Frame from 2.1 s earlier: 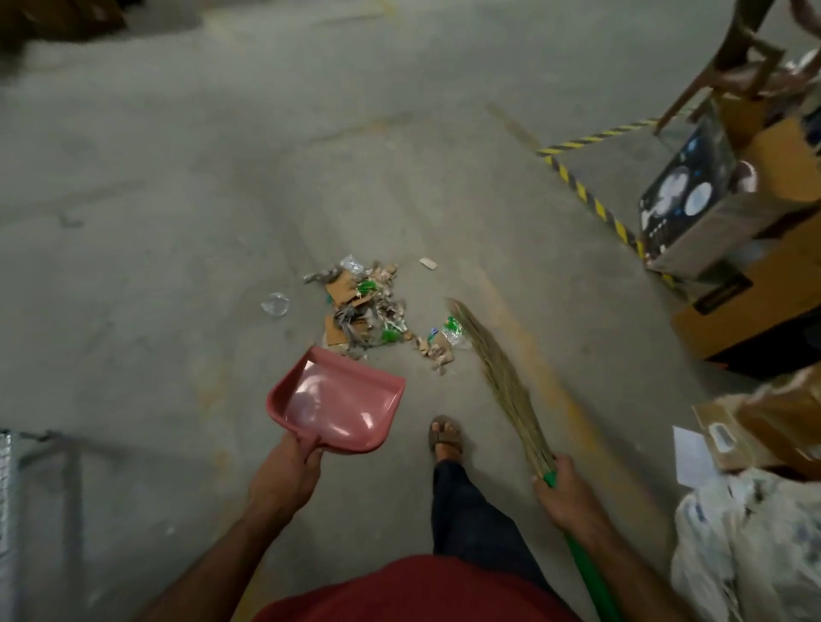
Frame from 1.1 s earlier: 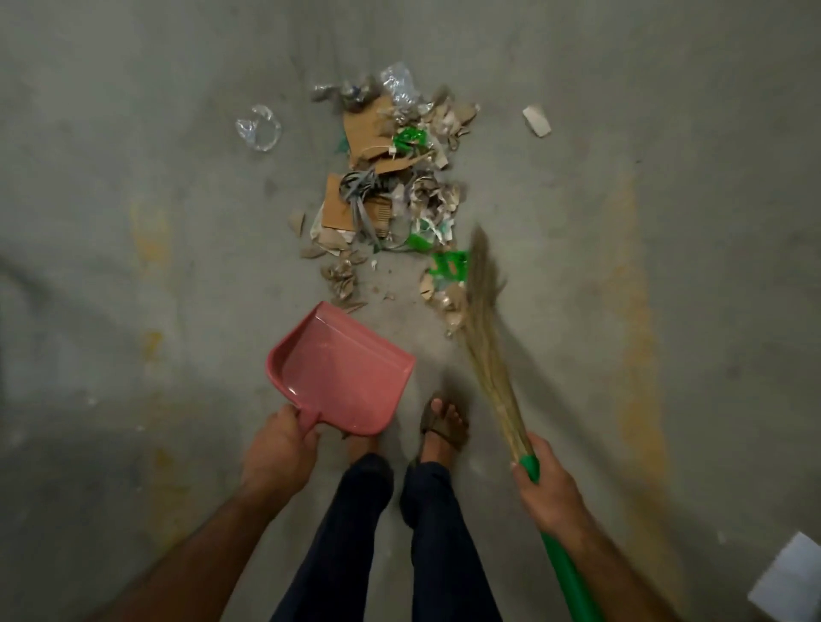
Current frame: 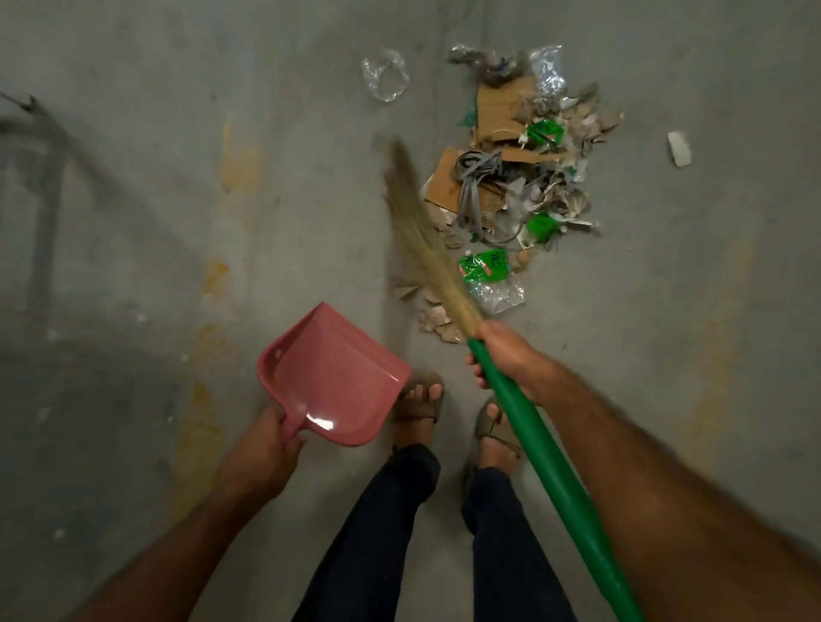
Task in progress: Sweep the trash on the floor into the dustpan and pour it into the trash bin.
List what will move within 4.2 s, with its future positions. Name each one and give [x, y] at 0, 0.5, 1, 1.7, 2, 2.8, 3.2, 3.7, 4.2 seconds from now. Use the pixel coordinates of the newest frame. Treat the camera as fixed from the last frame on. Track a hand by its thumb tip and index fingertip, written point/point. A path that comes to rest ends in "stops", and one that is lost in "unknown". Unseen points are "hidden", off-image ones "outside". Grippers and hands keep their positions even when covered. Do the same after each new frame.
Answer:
red plastic dustpan: [333, 376] [352, 415] [389, 415] [440, 393] [464, 358] [487, 290] [476, 324] [524, 355] [617, 494]
grass broom with green handle: [470, 327] [502, 417] [595, 409] [662, 454] [714, 397] [646, 369] [618, 443] [665, 548] outside
green printed wrapper: [484, 267] [484, 267] [484, 267] [484, 267] [484, 267] [547, 282] [477, 327] [510, 361] [569, 442]
left hand: [303, 434]/[294, 423] [326, 480]/[317, 458] [361, 479]/[352, 468] [414, 454]/[408, 445] [437, 399]/[417, 393] [469, 324]/[457, 305] [453, 362]/[448, 346] [478, 418]/[465, 400] [502, 620]/[486, 573]
right hand: [476, 332]/[468, 337] [554, 480]/[544, 448] [658, 498]/[651, 457] [722, 559]/[718, 523] [758, 497]/[762, 475] [681, 407]/[678, 372] [669, 518]/[668, 473] outside outside

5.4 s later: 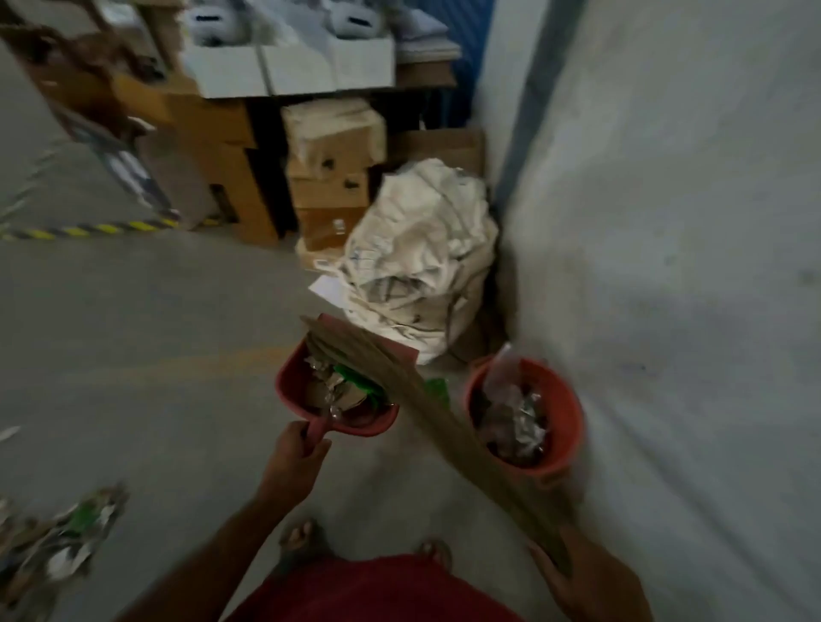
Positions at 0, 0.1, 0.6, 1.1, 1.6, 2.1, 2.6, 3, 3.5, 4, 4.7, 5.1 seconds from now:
red plastic dustpan: [343, 378] [400, 372] [524, 379] [523, 364] [502, 356] [464, 344] [482, 354] [488, 354] [490, 369] [495, 385] [502, 427] [367, 432]
grass broom with green handle: [468, 455] [515, 460] [600, 482] [610, 474] [617, 453] [577, 382] [576, 438] [604, 420] [543, 409] [586, 434] [604, 471] [477, 436]
green printed wrapper: [359, 381] [411, 379] [519, 401] [540, 402] [530, 420] [530, 420] [530, 420] [530, 420] [530, 420] [530, 420] hidden hidden
left hand: [327, 442]/[317, 436] [378, 426]/[372, 420] [500, 398]/[501, 395] [502, 375]/[502, 377] [486, 370]/[488, 368] [442, 353]/[449, 351] [459, 362]/[466, 360] [463, 362]/[469, 362] [464, 379]/[470, 373] [471, 389]/[475, 386] [479, 450]/[458, 438] [352, 483]/[338, 473]
right hand: [531, 520]/[559, 492] [586, 538]/[611, 504] [613, 594]/outside [610, 538]/[637, 534] [602, 521]/[640, 507] [583, 405]/[589, 377] [588, 467]/[592, 453] [614, 454]/[624, 419] [545, 418]/[548, 420] [596, 476]/[604, 449] [611, 557]/[627, 556] [517, 504]/[520, 477]

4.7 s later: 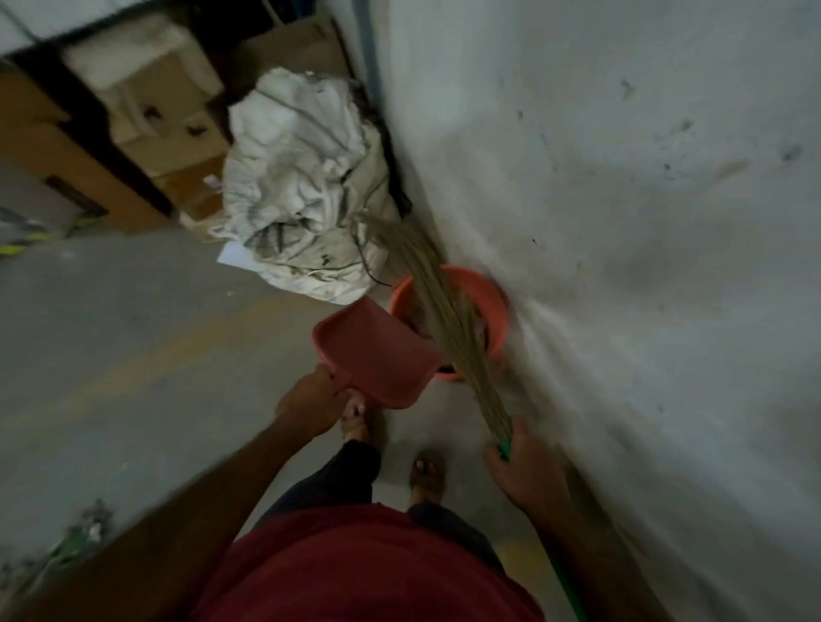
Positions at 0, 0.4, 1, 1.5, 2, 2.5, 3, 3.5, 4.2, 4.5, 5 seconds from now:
red plastic dustpan: [376, 353] [221, 405] outside outside outside outside outside outside outside outside outside
grass broom with green handle: [472, 365] [323, 376] [17, 559] outside outside outside [18, 547] [31, 538] [60, 535] stops
left hand: [351, 384]/[336, 377] [213, 460]/[205, 453] outside outside outside outside outside outside outside outside outside
right hand: [485, 444]/[500, 437] [373, 429]/[378, 401] [106, 563]/[118, 543] outside outside outside [26, 512]/[24, 507] [39, 500]/[37, 496] [61, 494]/[61, 492] [62, 496]/[69, 490] [57, 490]/[54, 494]

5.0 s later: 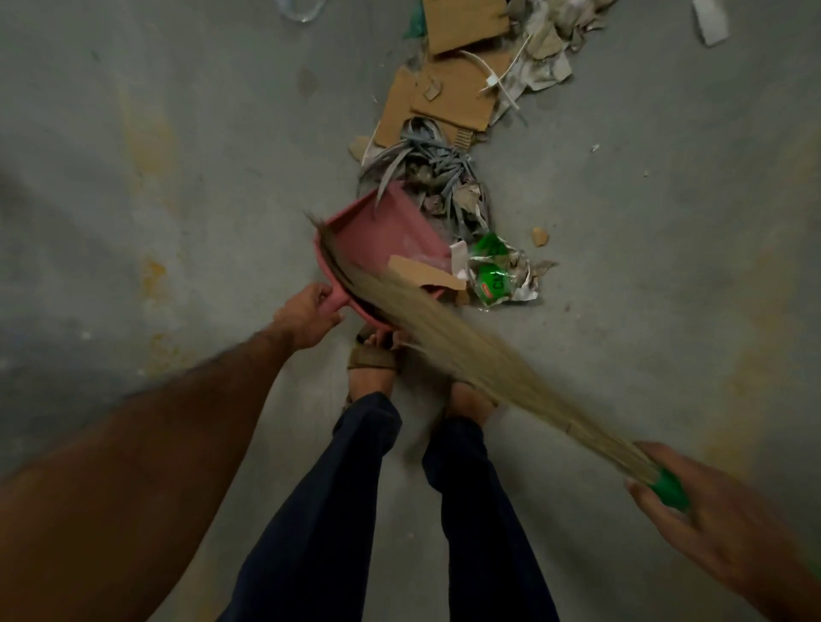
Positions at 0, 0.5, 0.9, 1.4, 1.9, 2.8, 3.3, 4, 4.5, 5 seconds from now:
red plastic dustpan: [382, 254] [382, 241] [396, 215] [394, 222] [386, 253] hidden hidden hidden hidden outside
grass broom with green handle: [526, 391] [604, 275] [556, 250] [563, 292] [572, 372] hidden hidden hidden outside outside
tangle of grey straps: [427, 164] [427, 164] [427, 164] [427, 164] [394, 167] hidden hidden hidden hidden outside
left hand: [342, 315]/[331, 297] [346, 291]/[339, 281] [360, 261]/[353, 252] [351, 271]/[343, 253] [341, 313]/[334, 292] unknown
right hand: [634, 492]/[627, 454] [662, 394]/[683, 376] [631, 316]/[640, 289] [657, 371]/[657, 332] [709, 515]/[704, 451] unknown

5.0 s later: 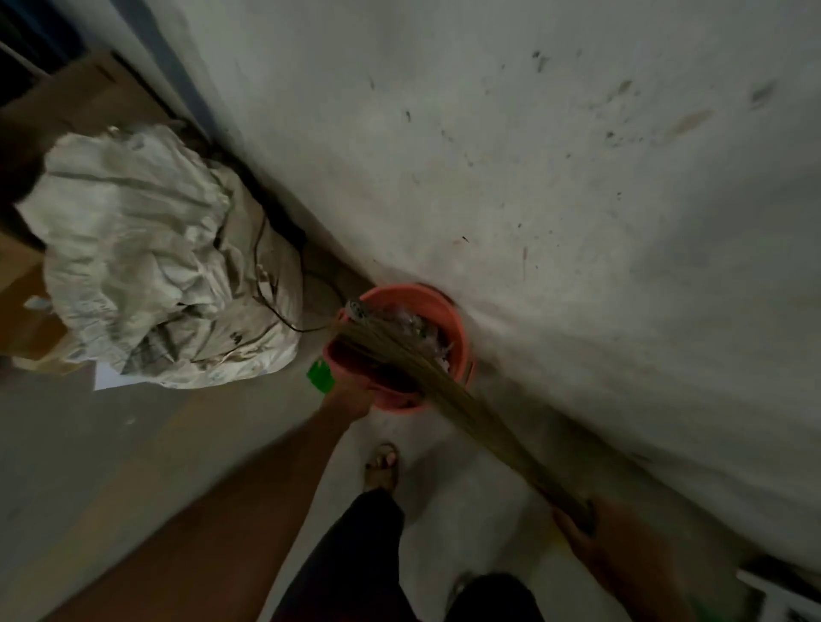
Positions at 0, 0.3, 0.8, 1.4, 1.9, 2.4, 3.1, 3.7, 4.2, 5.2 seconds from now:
red plastic dustpan: [378, 360] [380, 353] [373, 363] [319, 458] outside outside outside outside outside outside
grass broom with green handle: [488, 430] [491, 396] [530, 404] [427, 417] outside outside outside outside outside outside
tangle of grey straps: [385, 326] [400, 335] [424, 349] hidden hidden hidden hidden hidden hidden hidden
left hand: [368, 391]/[366, 373] [375, 367]/[372, 357] [364, 398]/[361, 383] [333, 524]/[301, 525] outside outside outside outside outside outside
right hand: [550, 506]/[583, 531] [530, 461]/[554, 478] [578, 481]/[604, 508] [509, 478]/[518, 464] outside outside outside outside outside outside

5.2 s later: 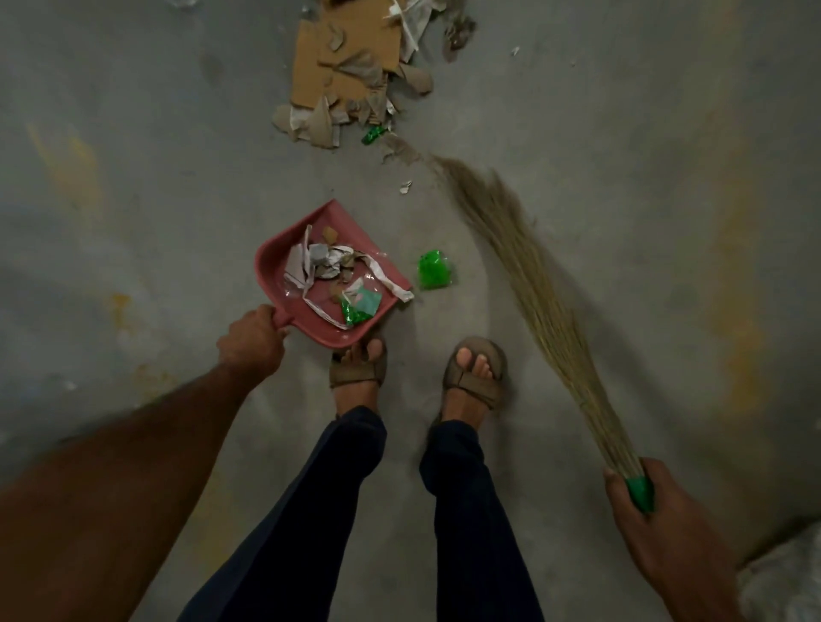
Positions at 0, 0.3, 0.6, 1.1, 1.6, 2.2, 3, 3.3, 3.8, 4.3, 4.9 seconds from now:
red plastic dustpan: [332, 274] [366, 288] [357, 282] [330, 246] [297, 209] [274, 199] [351, 206] [330, 196] [318, 183] [315, 153] [284, 158]
grass broom with green handle: [571, 353] [508, 387] [510, 378] [553, 302] [553, 67] [467, 154] [515, 256] [523, 266] [505, 114] [467, 156] [524, 279]
cardboard piece with corrugated edge: [330, 71] [330, 71] [330, 71] [330, 71] [330, 71] [330, 71] [330, 71] [330, 71] [330, 71] [352, 85] [341, 7]
small green wrapper: [434, 269] [420, 288] [415, 252] [406, 188] [406, 188] [406, 188] [413, 194] [384, 219] [373, 205] [379, 187] [363, 243]
left hand: [285, 329]/[273, 320] [324, 338]/[311, 327] [341, 334]/[325, 324] [302, 324]/[291, 316] [271, 276]/[254, 271] [224, 250]/[214, 243] [322, 261]/[312, 257] [320, 248]/[310, 245] [309, 244]/[299, 240] [309, 205]/[302, 197] [238, 290]/[228, 276]
right hand: [608, 473]/[627, 483] [563, 498]/[578, 495] [573, 522]/[583, 504] [619, 461]/[633, 448] [602, 177]/[637, 126] [555, 205]/[548, 158] [587, 320]/[593, 278] [617, 368]/[615, 311] [567, 208]/[581, 152] [552, 180]/[536, 140] [752, 487]/[741, 389]

